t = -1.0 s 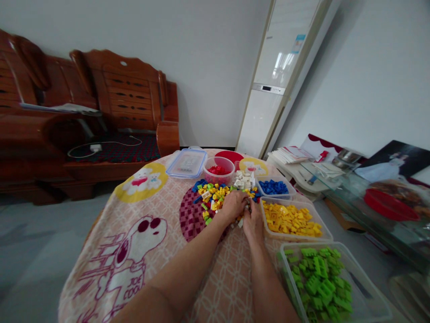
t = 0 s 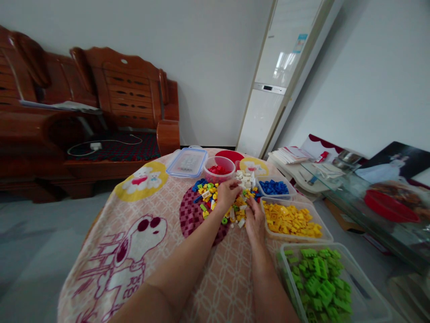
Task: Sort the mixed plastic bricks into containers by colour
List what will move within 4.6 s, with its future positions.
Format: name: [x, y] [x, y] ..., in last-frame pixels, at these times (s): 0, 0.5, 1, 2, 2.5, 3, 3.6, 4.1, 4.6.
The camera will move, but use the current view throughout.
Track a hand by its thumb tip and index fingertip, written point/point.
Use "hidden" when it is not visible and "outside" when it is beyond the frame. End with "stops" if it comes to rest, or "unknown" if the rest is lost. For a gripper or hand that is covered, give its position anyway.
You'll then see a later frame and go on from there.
left hand: [240, 189]/[242, 183] [242, 191]/[245, 184] [244, 207]/[248, 207] [239, 181]/[237, 176] [225, 172]/[226, 171] [218, 179]/[218, 180] [217, 207]/[214, 207] [220, 209]/[216, 208] [235, 184]/[231, 183]
right hand: [248, 208]/[248, 196] [250, 210]/[247, 197] [250, 213]/[249, 196] [249, 214]/[246, 198] [235, 216]/[226, 206] [221, 224]/[210, 215] [240, 213]/[232, 203] [247, 210]/[246, 199] [249, 209]/[245, 201]

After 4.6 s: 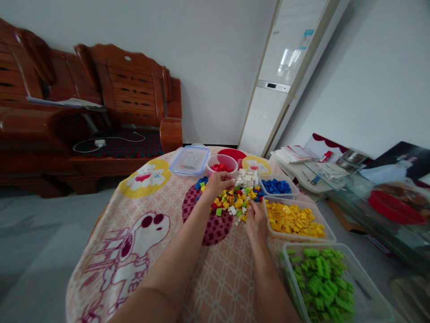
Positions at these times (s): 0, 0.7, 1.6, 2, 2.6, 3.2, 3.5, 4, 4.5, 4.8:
small white brick: hidden hidden hidden hidden hidden hidden hidden [243, 203] [243, 181] hidden
left hand: [237, 182]/[234, 181] [215, 182]/[217, 184] [215, 187]/[216, 189] [242, 187]/[239, 184] [240, 190]/[241, 188] [233, 191]/[237, 185] [243, 209]/[245, 207] [240, 202]/[244, 203] [241, 179]/[240, 177] [242, 182]/[242, 180]

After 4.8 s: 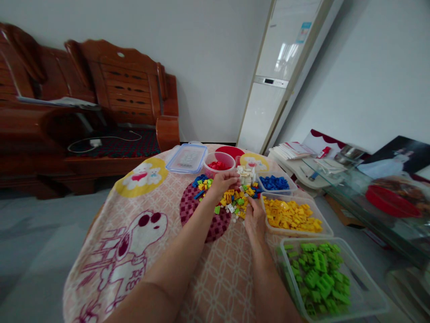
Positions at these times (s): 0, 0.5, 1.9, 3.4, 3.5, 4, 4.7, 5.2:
pile of mixed plastic bricks: [229, 197] [229, 197] [229, 197] [227, 198] [228, 198] [220, 193] stops
left hand: [240, 179]/[239, 178] [227, 208]/[232, 207] [235, 188]/[237, 190] [227, 184]/[230, 186] [228, 185]/[231, 186] [243, 203]/[249, 203] [248, 210]/[252, 209] [249, 199]/[249, 197]
right hand: [250, 206]/[245, 196] [251, 205]/[246, 197] [251, 205]/[245, 196] [234, 221]/[230, 229] [235, 218]/[226, 219] [268, 201]/[263, 192] [263, 209]/[259, 200] [263, 209]/[258, 203]

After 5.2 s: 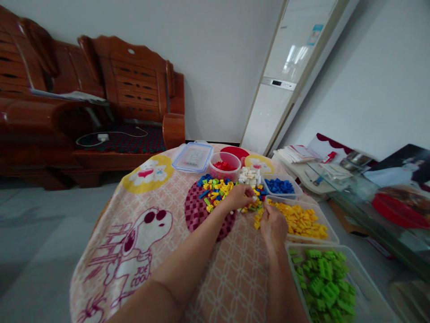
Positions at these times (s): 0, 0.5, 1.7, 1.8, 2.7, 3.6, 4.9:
small white brick: [255, 198] [246, 175] hidden hidden hidden hidden hidden
left hand: [254, 201]/[254, 199] [246, 182]/[246, 173] [245, 208]/[247, 208] [245, 207]/[247, 208] [246, 180]/[241, 180] [244, 177]/[246, 176] [248, 205]/[252, 206]

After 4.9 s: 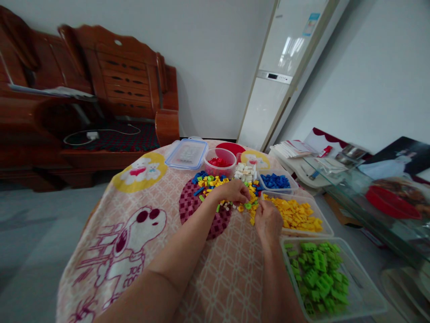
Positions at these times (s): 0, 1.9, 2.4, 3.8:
left hand: [244, 202]/[248, 202] [248, 199]/[248, 197] [245, 175]/[245, 172] [241, 186]/[243, 186]

